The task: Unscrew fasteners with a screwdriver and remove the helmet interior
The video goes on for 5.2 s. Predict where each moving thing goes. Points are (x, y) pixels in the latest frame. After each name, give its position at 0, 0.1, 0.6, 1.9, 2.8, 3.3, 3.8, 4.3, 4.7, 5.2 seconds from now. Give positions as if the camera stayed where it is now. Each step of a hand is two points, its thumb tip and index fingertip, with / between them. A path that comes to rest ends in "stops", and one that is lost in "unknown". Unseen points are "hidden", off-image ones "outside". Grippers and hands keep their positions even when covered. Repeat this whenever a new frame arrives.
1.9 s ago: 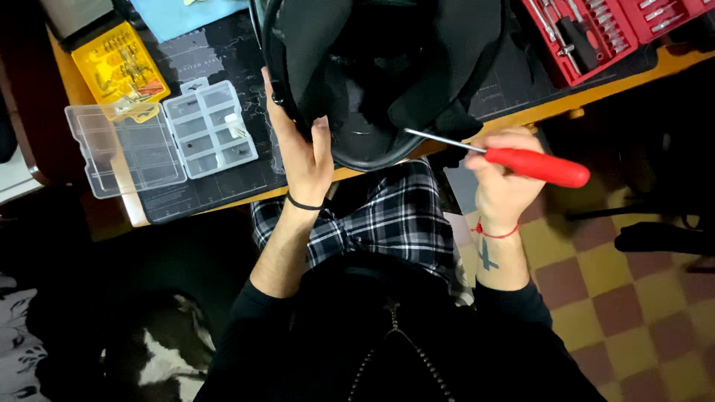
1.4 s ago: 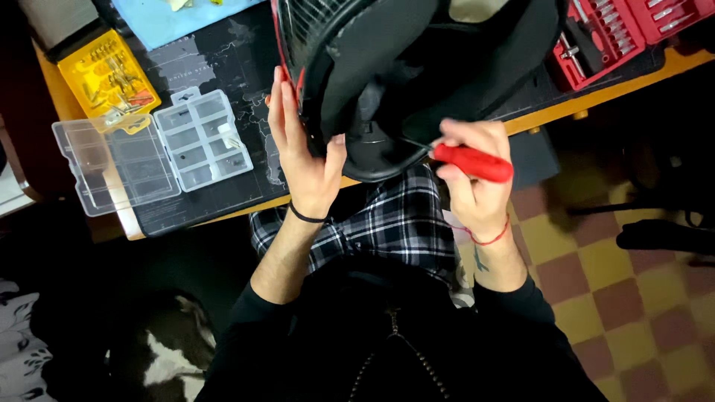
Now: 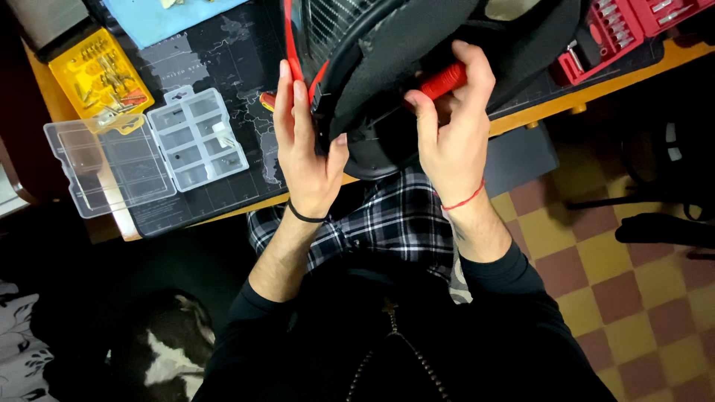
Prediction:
black and red motorcycle helmet: (416, 54) (415, 53) (410, 51) (403, 56) stops
red-handled screwdriver: (425, 92) (423, 90) (420, 89) (409, 96) (413, 103) stops
left hand: (342, 133)/(298, 85) (340, 132)/(297, 85) (339, 133)/(294, 86) (336, 134)/(288, 88) (333, 131)/(285, 85) (334, 134)/(287, 86) (330, 132)/(284, 86) (330, 131)/(283, 84) (325, 126)/(278, 80) (323, 127)/(275, 81)
right hand: (416, 89)/(456, 48) (417, 87)/(453, 46) (410, 87)/(448, 45) (405, 88)/(422, 49) (393, 109)/(425, 65) (410, 114)/(447, 69) (410, 113)/(445, 69) (406, 115)/(442, 65) stops

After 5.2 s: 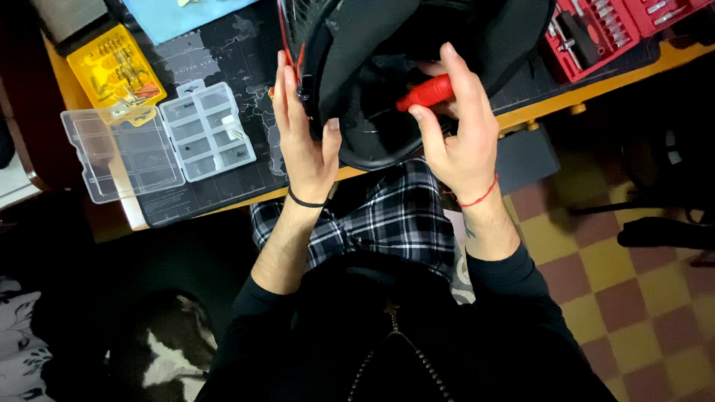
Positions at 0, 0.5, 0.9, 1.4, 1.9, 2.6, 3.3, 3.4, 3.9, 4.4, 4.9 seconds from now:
black and red motorcycle helmet: (404, 50) (403, 51) (405, 53) (403, 55) (399, 54) (382, 49) (370, 48) (370, 49) (362, 51) (362, 44) (362, 45)
red-handled screwdriver: (417, 97) (416, 98) (431, 110) (584, 118) (489, 100) (483, 94) (481, 93) (480, 93) (473, 95) stops
left hand: (331, 118)/(287, 73) (332, 114)/(287, 71) (326, 111)/(280, 63) (323, 104)/(275, 55) (330, 113)/(276, 81) (375, 109)/(366, 112) (356, 98)/(355, 106) (356, 100)/(354, 107) (360, 99)/(358, 100) (358, 99)/(357, 97) (356, 99)/(356, 105)
right hand: (414, 102)/(447, 52) (414, 103)/(443, 54) (422, 113)/(460, 71) (597, 150)/(606, 159) (428, 113)/(489, 65) (434, 107)/(483, 71) (430, 110)/(481, 67) (430, 110)/(480, 67) (425, 110)/(476, 64) stops

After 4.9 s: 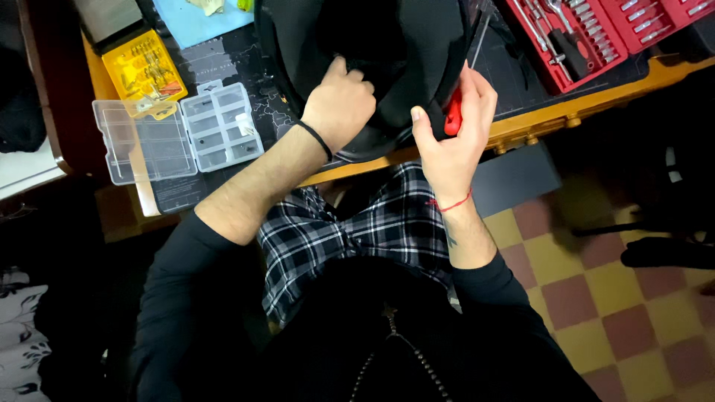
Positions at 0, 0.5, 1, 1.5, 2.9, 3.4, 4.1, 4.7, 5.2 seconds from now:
black and red motorcycle helmet: (363, 51) (365, 54) (374, 54) (400, 57) (415, 54) stops
red-handled screwdriver: (460, 92) (462, 91) (466, 91) (563, 173) (409, 82) stops
left hand: (358, 104)/(358, 110) (357, 104)/(358, 106) (328, 87)/(232, 35) (334, 97)/(283, 38) (343, 103)/(301, 48) (342, 102)/(302, 46) (338, 101)/(296, 47) stops
right hand: (419, 105)/(461, 66) (420, 104)/(463, 67) (426, 104)/(467, 66) (583, 203)/(607, 162) (415, 85)/(448, 51) (413, 85)/(447, 50) stops

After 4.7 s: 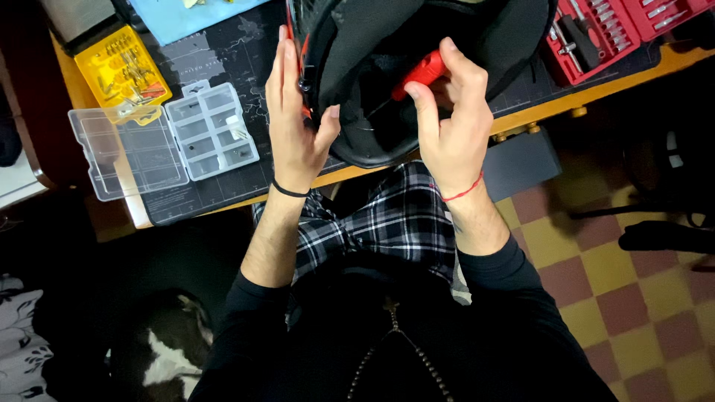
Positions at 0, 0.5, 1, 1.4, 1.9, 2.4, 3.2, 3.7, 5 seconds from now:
black and red motorcycle helmet: (413, 50) (416, 51) (413, 51) (415, 52) (409, 49) (412, 50) (411, 51) (429, 52) (417, 51)
left hand: (338, 106)/(286, 48) (340, 107)/(290, 47) (337, 107)/(287, 48) (338, 106)/(289, 51) (335, 106)/(283, 50) (337, 105)/(288, 48) (337, 106)/(287, 47) (352, 105)/(309, 46) (344, 108)/(297, 51)
right hand: (414, 84)/(448, 45) (418, 83)/(453, 45) (415, 85)/(451, 47) (416, 84)/(450, 49) (403, 79)/(436, 43) (423, 73)/(419, 44) (407, 82)/(421, 55) (422, 81)/(456, 54) (451, 96)/(447, 56)

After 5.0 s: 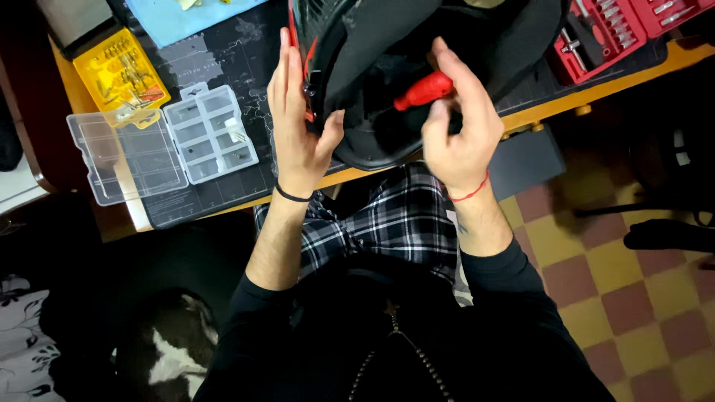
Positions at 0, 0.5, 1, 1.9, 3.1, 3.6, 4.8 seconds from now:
red-handled screwdriver: (413, 96) (413, 97) (404, 111) (415, 96) (420, 92) stops
right hand: (450, 98)/(445, 57) (423, 98)/(425, 70) (390, 125)/(409, 71) (437, 97)/(434, 61) (419, 97)/(444, 55) (422, 95)/(445, 58) (423, 92)/(449, 54)

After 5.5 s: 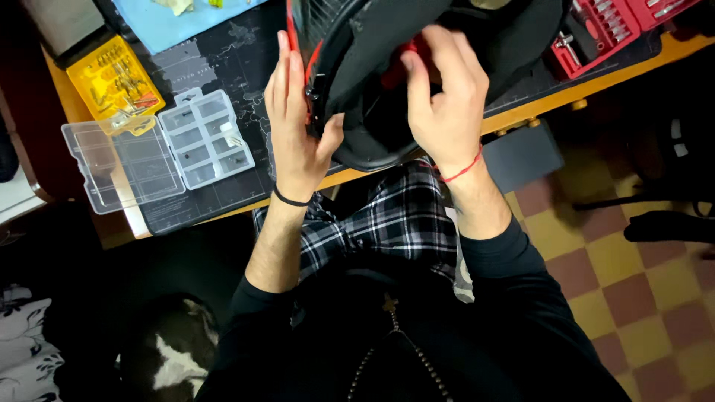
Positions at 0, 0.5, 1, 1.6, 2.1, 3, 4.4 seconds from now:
black and red motorcycle helmet: (416, 51) (410, 50) (409, 52) (407, 50) (403, 51) (406, 55) (400, 44)
red-handled screwdriver: (393, 74) (391, 83) (392, 89) (392, 88) (391, 90) (399, 100) (377, 104)
left hand: (342, 112)/(296, 58) (337, 114)/(284, 55) (338, 114)/(286, 58) (335, 112)/(280, 55) (333, 110)/(277, 54) (336, 115)/(282, 57) (328, 108)/(274, 55)
right hand: (412, 52)/(413, 43) (407, 60)/(407, 37) (405, 65)/(399, 48) (404, 65)/(409, 33) (396, 69)/(398, 44) (387, 100)/(405, 40) (378, 82)/(389, 74)

